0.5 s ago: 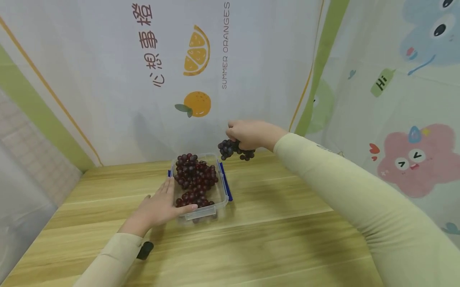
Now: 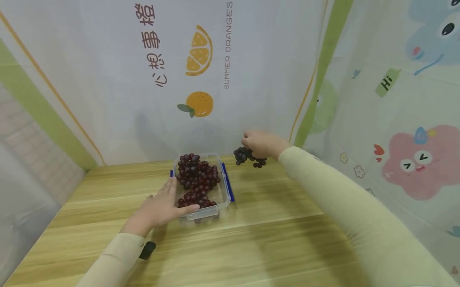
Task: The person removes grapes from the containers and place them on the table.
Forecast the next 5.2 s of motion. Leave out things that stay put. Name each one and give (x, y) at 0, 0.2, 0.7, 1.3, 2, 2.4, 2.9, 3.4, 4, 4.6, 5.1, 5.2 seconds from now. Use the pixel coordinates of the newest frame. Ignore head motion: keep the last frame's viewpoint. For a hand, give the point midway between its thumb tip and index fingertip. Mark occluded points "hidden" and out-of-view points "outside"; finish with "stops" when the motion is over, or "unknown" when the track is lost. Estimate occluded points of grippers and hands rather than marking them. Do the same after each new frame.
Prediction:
black grape bunch: (249, 157) (251, 160) (249, 171) (257, 177) (260, 175) stops
red grape bunch: (188, 167) (188, 167) (188, 167) (188, 167) (188, 167) (188, 167) (188, 167) (188, 167) (188, 167) (183, 173) stops
right hand: (248, 150) (248, 153) (251, 166) (253, 173) (243, 158) (235, 154) (216, 153) (189, 156) (182, 154) (180, 167) (182, 168) (183, 171)

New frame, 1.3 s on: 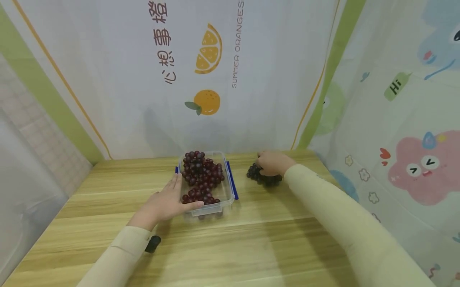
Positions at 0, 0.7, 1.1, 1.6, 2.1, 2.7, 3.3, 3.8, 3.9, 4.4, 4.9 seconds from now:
red grape bunch: (194, 163) (194, 163) (194, 163) (194, 163) (194, 163) (194, 163) (190, 169) (191, 173) (191, 173) (193, 171) (194, 166)
right hand: (258, 172) (249, 157) (241, 153) (222, 151) (196, 153) (188, 152) (187, 164) (188, 165) (189, 168) (191, 167) (189, 158)

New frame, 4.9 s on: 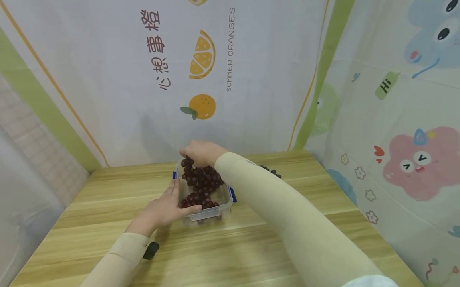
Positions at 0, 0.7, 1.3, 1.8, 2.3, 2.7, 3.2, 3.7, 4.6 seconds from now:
red grape bunch: (190, 170) (192, 154) (201, 144) (216, 142) (236, 138) (250, 138) (270, 137) (286, 143) (305, 161)
right hand: (186, 163) (188, 143) (196, 131) (213, 130) (233, 127) (248, 128) (268, 126) (286, 134) (304, 154)

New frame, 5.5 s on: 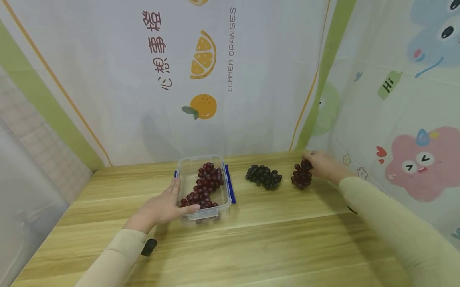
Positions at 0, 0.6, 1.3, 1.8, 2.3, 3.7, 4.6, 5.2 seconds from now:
red grape bunch: (302, 175) (301, 177) (308, 175) (307, 175) (307, 173) (317, 177) stops
right hand: (304, 167) (292, 179) (302, 173) (300, 171) (299, 171) (305, 153) (259, 145) (221, 151)

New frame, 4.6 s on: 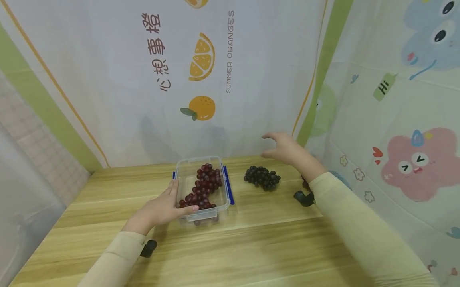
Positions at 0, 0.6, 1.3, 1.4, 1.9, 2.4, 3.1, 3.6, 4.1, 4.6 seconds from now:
red grape bunch: (208, 179) (208, 179) (208, 179) (208, 179) (208, 179) (201, 188) (202, 185) (201, 184) (202, 182) (202, 173)
right hand: (258, 145) (219, 152) (198, 167) (197, 169) (197, 186) (199, 192) (200, 189) (202, 189) (206, 186) (200, 175)

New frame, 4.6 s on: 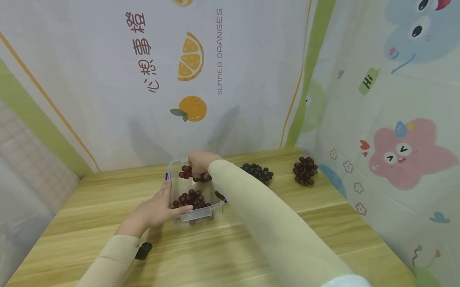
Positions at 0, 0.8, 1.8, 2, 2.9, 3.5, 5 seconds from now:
red grape bunch: (194, 174) (191, 164) (240, 169) (249, 174) (261, 197) (263, 204) (266, 210)
right hand: (193, 176) (184, 163) (233, 167) (243, 170) (263, 185) (273, 189) (263, 204)

